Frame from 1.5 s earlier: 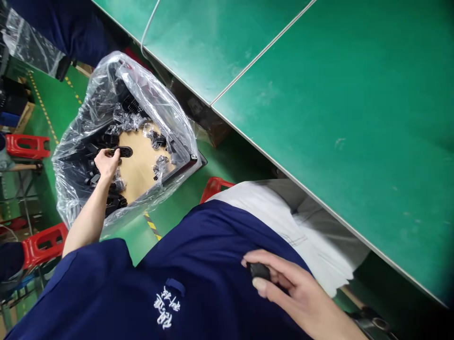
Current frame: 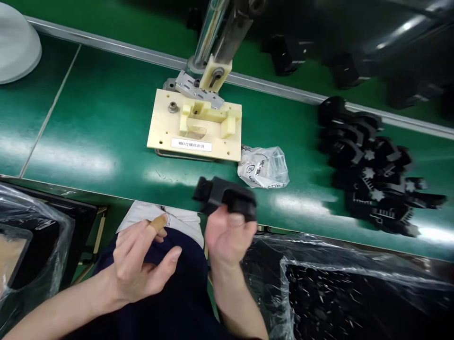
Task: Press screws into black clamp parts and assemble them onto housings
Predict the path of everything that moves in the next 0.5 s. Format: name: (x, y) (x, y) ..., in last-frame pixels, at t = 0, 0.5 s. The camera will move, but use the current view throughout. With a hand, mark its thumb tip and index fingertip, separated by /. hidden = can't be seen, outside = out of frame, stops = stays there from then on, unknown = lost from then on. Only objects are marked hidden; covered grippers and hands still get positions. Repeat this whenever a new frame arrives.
left hand: (172, 238)/(173, 214) (149, 220)/(153, 202)

